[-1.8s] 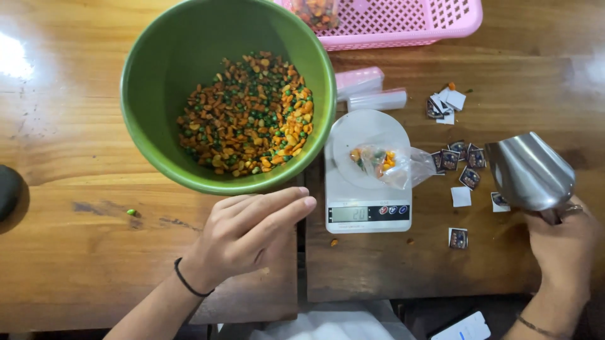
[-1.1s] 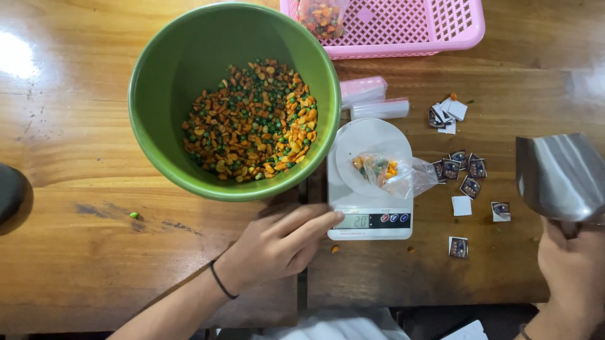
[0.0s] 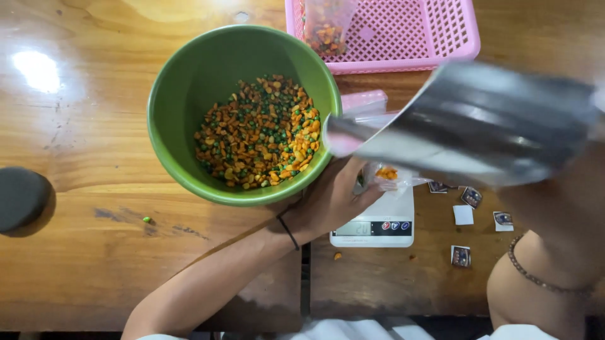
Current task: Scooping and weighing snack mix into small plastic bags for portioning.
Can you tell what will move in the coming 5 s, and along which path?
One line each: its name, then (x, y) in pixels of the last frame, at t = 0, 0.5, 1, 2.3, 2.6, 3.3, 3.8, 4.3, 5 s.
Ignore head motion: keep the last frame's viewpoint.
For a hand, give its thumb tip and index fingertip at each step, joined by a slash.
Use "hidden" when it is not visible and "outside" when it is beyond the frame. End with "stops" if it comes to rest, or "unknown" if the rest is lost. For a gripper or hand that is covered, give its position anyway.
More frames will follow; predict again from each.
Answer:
metal scoop: (482, 127) (449, 135) (353, 152) (377, 184) (372, 179) (425, 146) (424, 78) (383, 91) (386, 73)
small clear plastic bag of snack mix: (389, 175) (383, 181) (404, 182) hidden hidden (399, 188) (390, 175) (393, 172) (398, 166)
left hand: (387, 184)/(379, 160) (386, 182)/(378, 174) (391, 191)/(387, 161) (398, 169)/(400, 156) (400, 192)/(369, 120) (392, 190)/(385, 162) (387, 193)/(382, 141) (407, 191)/(399, 141) (408, 194)/(400, 141)
right hand: (535, 118)/(529, 65) (517, 117)/(505, 128) (414, 152)/(406, 138) (434, 184)/(433, 165) (427, 173)/(434, 161) (476, 126)/(484, 136) (461, 153)/(485, 92) (416, 171)/(428, 145) (422, 142)/(440, 136)

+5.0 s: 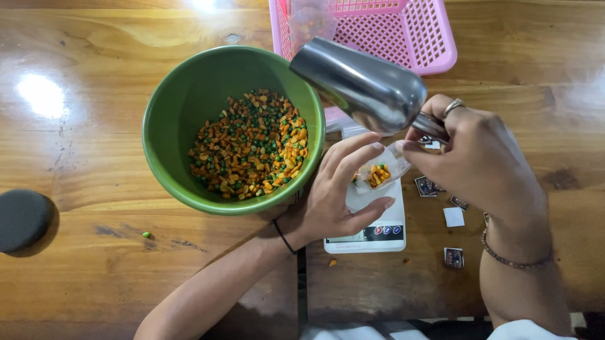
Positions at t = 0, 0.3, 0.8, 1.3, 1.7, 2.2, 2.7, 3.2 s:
metal scoop: (366, 87) (368, 92) (354, 102) (344, 114) (361, 90) (319, 120) (263, 132) (254, 121)
left hand: (391, 199)/(380, 150) (386, 191)/(373, 140) (388, 191)/(368, 157) (381, 190)/(366, 158) (384, 201)/(370, 141) (289, 250)/(288, 240) (235, 240)/(235, 231) (239, 237)/(245, 230)
right hand: (404, 149)/(420, 143) (404, 156)/(424, 143) (406, 170)/(421, 149) (394, 179)/(404, 137) (409, 132)/(415, 111) (372, 132)/(375, 99) (291, 114)/(300, 115) (298, 118)/(288, 95)

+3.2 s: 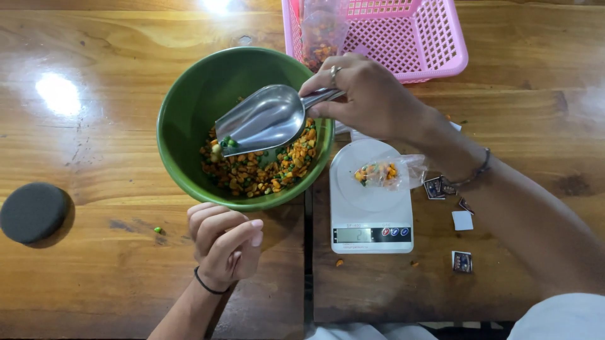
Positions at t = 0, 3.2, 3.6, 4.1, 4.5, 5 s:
metal scoop: (268, 119) (470, 74) (343, 98) (283, 113) (277, 103) (343, 80)
left hand: (251, 231)/(258, 224) (187, 175)/(170, 160) (204, 191)/(174, 169) (212, 197)/(173, 173) (202, 185)/(173, 170) (204, 183)/(159, 176)
right hand: (310, 116)/(302, 94) (517, 117)/(541, 82) (418, 102)/(421, 84) (329, 114)/(323, 105) (349, 98)/(340, 87) (439, 63)/(429, 59)

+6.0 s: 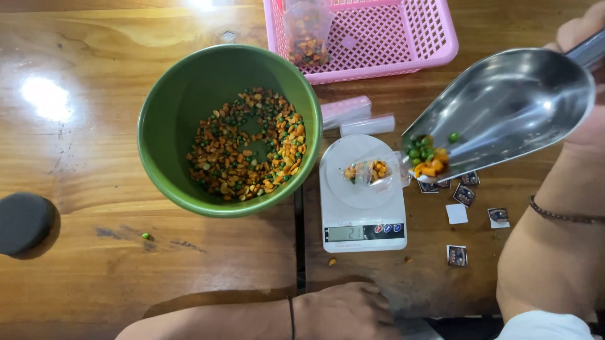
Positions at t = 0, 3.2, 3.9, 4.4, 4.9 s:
metal scoop: (506, 111) hidden (490, 136) (476, 144) (439, 153)
left hand: outside/(380, 335) (377, 295)/(358, 291) (334, 269)/(340, 266) (360, 283)/(357, 286) (356, 284)/(357, 284)

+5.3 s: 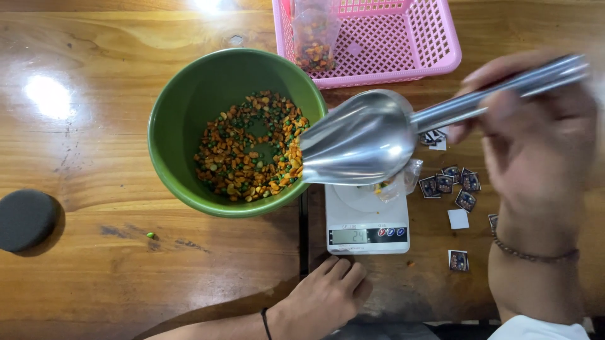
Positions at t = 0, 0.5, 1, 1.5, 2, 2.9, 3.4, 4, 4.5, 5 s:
metal scoop: (364, 138) (313, 132) (316, 145) (318, 154) (283, 151) (257, 157) (257, 154) (276, 130) (269, 119) (276, 117)
left hand: (360, 285)/(357, 285) (351, 279)/(358, 280) (356, 282)/(360, 280) (356, 287)/(364, 282) (299, 214)/(309, 205) (243, 175)/(246, 171) (242, 172)/(242, 173) (220, 173)/(236, 177) (221, 175)/(235, 183) (159, 141)/(142, 133)
right hand: (491, 101)/(483, 83) (354, 106)/(360, 89) (354, 132)/(360, 114) (369, 146)/(374, 127) (326, 145)/(327, 132) (274, 163)/(289, 136) (274, 158)/(296, 136) (322, 132)/(339, 121) (283, 107)/(318, 90) (288, 99)/(311, 76)

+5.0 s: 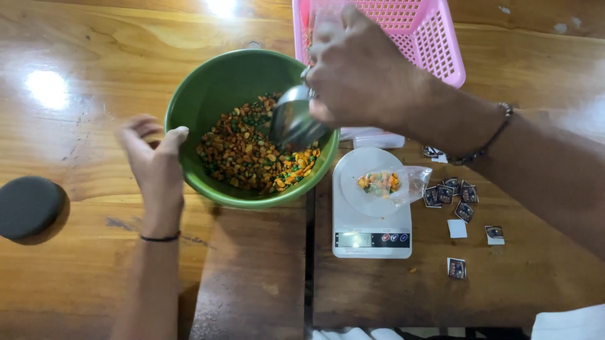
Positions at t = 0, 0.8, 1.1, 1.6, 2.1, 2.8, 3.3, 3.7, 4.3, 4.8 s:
metal scoop: (296, 118) (275, 54) (268, 49) (285, 54) (314, 124) (306, 134) (375, 130) (459, 159) (492, 176) (493, 172)
green bowl of snack mix: (251, 128) (231, 111) (240, 111) (247, 116) (239, 120) (246, 127) (241, 125) (245, 124) stops
left hand: (182, 133)/(164, 125) (180, 161)/(150, 182) (189, 164)/(164, 176) (193, 163)/(167, 179) (191, 162)/(163, 177) (189, 153)/(159, 166) (182, 148)/(153, 157) (181, 136)/(158, 153) stops
right hand: (309, 102)/(332, 83) (309, 58)/(317, 37) (309, 59)/(321, 45) (322, 54)/(321, 36) (339, 108)/(350, 87) (345, 113)/(356, 121) (425, 107)/(436, 122) (514, 138)/(517, 147) (550, 164)/(555, 171) (555, 162)/(570, 165)

